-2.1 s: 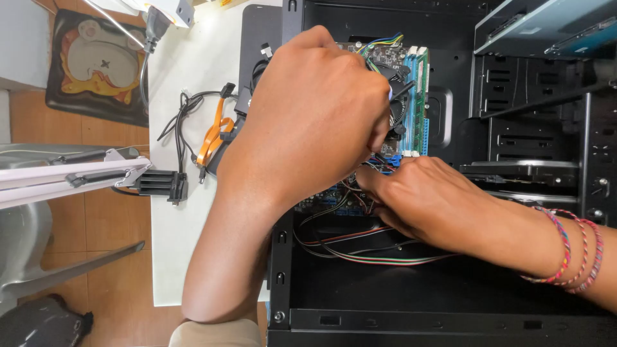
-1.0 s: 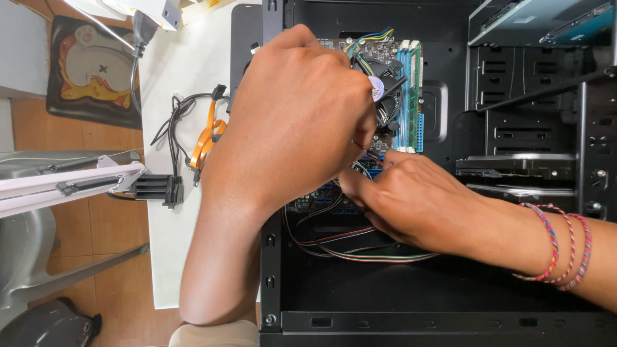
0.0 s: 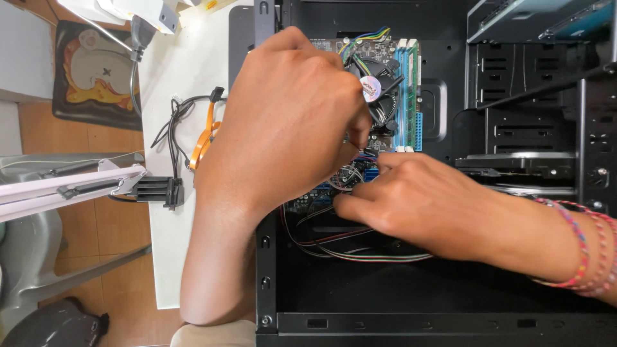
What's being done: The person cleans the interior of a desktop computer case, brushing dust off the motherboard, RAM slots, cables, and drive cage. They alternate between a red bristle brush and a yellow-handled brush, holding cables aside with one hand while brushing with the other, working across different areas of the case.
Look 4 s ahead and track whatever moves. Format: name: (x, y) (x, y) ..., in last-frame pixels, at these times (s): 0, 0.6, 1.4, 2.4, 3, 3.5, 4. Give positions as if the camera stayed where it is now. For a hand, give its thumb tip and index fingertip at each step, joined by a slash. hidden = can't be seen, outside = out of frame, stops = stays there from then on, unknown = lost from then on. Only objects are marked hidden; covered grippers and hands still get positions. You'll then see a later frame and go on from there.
bundle of thin multicolored front-panel wires: (351, 177) (351, 187) (352, 186) (342, 189) (411, 183) (431, 203) (395, 179)
left hand: (338, 143)/(346, 140) (340, 132)/(341, 139) (340, 136)/(345, 138) (335, 139)/(340, 138) (356, 147)/(357, 141) (368, 152)/(361, 141) (361, 152)/(364, 141)
right hand: (383, 213)/(362, 204) (364, 220)/(369, 208) (377, 206)/(381, 202) (376, 212)/(378, 209) (395, 160)/(417, 112) (417, 142)/(417, 113) (417, 215)/(404, 196)

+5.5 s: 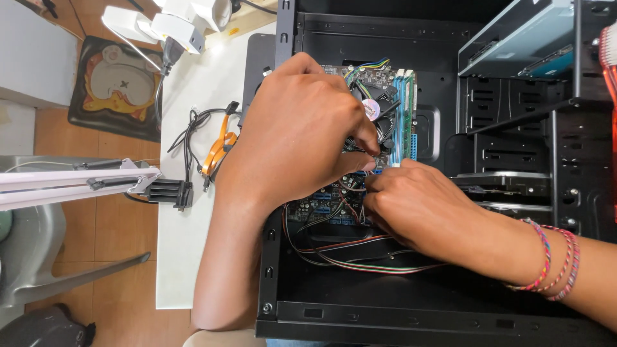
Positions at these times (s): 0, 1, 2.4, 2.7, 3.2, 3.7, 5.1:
red, white and green cable with black connector: (371, 269) (371, 269) (371, 269) (371, 269) (371, 269) (371, 269) (395, 258)
bundle of thin multicolored front-panel wires: (361, 189) (360, 186) (356, 182) (353, 182) (369, 188) (390, 187) (386, 183)
left hand: (364, 166)/(366, 150) (372, 164)/(366, 151) (373, 165)/(367, 147) (379, 163)/(368, 146) (378, 161)/(364, 146) (358, 164)/(342, 157) (316, 178)/(309, 181)
right hand: (381, 218)/(378, 211) (370, 223)/(380, 220) (365, 231)/(374, 223) (372, 225)/(379, 223) (387, 233)/(388, 230) (412, 195)/(417, 171) (419, 200)/(417, 171)

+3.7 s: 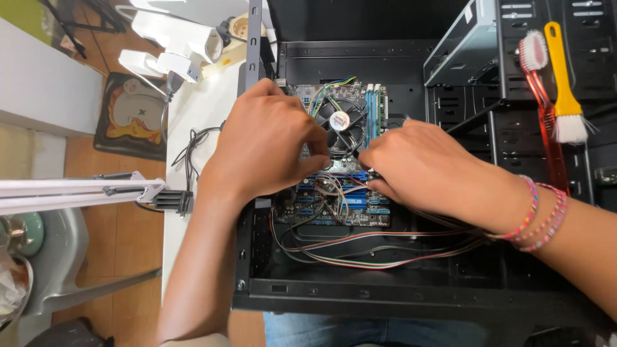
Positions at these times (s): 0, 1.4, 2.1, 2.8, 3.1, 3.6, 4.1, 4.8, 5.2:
red toothbrush with white bristles: (545, 106) (545, 106) (545, 106) (545, 106) (545, 106) (545, 106) (547, 89) (551, 59) (532, 73)
red, white and green cable with black connector: (362, 265) (369, 251) (374, 259) (373, 224) (374, 217) (378, 218) (386, 226) (384, 223) (381, 223)
bundle of thin multicolored front-panel wires: (364, 189) (364, 186) (395, 192) stops
left hand: (325, 164)/(311, 159) (299, 182)/(294, 185) (335, 169)/(316, 165) (416, 119)/(408, 109) (407, 117)/(409, 102) (408, 120)/(414, 104) (431, 108)/(419, 98) (432, 97)/(428, 83) (440, 95)/(433, 82)
right hand: (375, 190)/(378, 170) (383, 196)/(380, 171) (371, 144)/(364, 103) (452, 60)/(449, 69) (464, 58)/(472, 57) (525, 61)/(564, 34) (528, 59)/(535, 38) (522, 55)/(521, 53) (503, 54)/(504, 69)

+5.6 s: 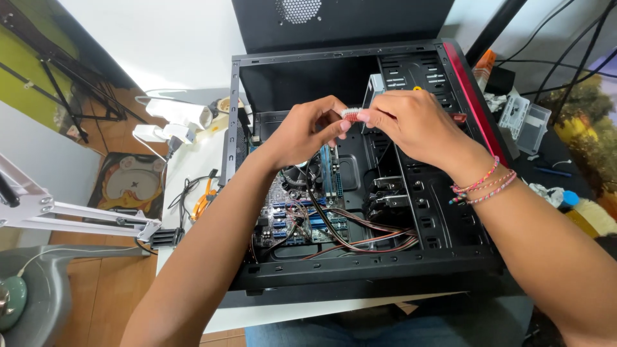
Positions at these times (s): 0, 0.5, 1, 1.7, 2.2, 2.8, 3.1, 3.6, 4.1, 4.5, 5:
red toothbrush with white bristles: (400, 117) (407, 102) (408, 99) (407, 92) (404, 97) (408, 94) (406, 97) (406, 99) (404, 93) (396, 100) (399, 97)
right hand: (360, 115)/(377, 121) (361, 102)/(383, 111) (364, 109)/(375, 115) (366, 111)/(378, 111) (361, 120)/(376, 120) (362, 122)/(374, 117) (360, 127)/(373, 121) (365, 110)/(373, 112) (366, 110)/(375, 110) (360, 123)/(370, 120) (360, 127)/(371, 121)

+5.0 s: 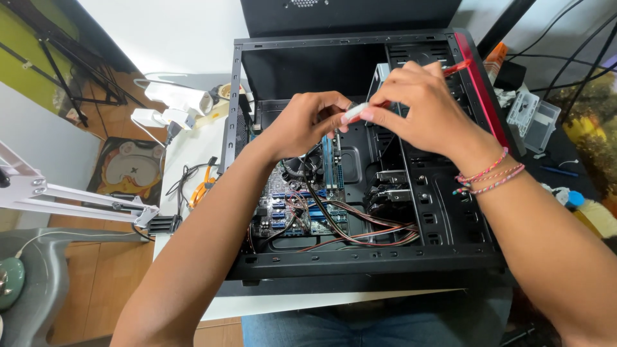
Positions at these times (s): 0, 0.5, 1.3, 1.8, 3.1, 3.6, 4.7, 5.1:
red toothbrush with white bristles: (406, 90) (421, 84) (417, 83) (413, 83) (411, 91) (415, 88) (395, 94) (397, 89)
left hand: (348, 117)/(351, 113) (349, 117)/(343, 109) (336, 125)/(360, 100) (344, 116)/(347, 119) (348, 123)/(363, 113) (345, 122)/(361, 103) (339, 93)/(349, 100) (341, 94)/(352, 101)
right hand: (364, 119)/(376, 113) (375, 115)/(385, 107) (373, 118)/(380, 108) (371, 114)/(379, 109) (363, 128)/(376, 119) (367, 122)/(381, 114) (376, 92)/(358, 71) (380, 89)/(360, 66)

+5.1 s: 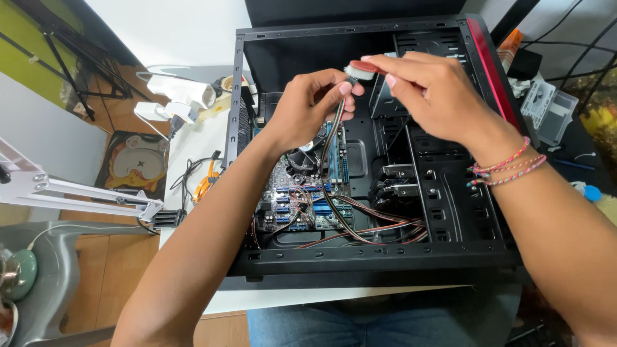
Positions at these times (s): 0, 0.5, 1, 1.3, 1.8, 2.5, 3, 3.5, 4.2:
red toothbrush with white bristles: (407, 79) (411, 81) (407, 80) (409, 76) (426, 60) (401, 78) (388, 84) (393, 83) (405, 80)
red, white and green cable with black connector: (328, 199) (327, 201) (325, 197) (324, 199) (325, 193) (333, 188) (333, 187) stops
left hand: (349, 85)/(359, 93) (349, 86)/(358, 94) (348, 86)/(358, 95) (350, 90)/(358, 99) (342, 93)/(355, 77) (332, 99)/(354, 70) (336, 112)/(356, 62) (336, 117)/(357, 61) (342, 120)/(358, 65)
right hand: (389, 79)/(369, 56) (389, 87)/(369, 64) (385, 88)/(364, 66) (387, 93)/(367, 78) (407, 67)/(388, 45) (396, 83)/(379, 74) (388, 90)/(385, 78) (396, 89)/(392, 79) (399, 87)/(399, 74)

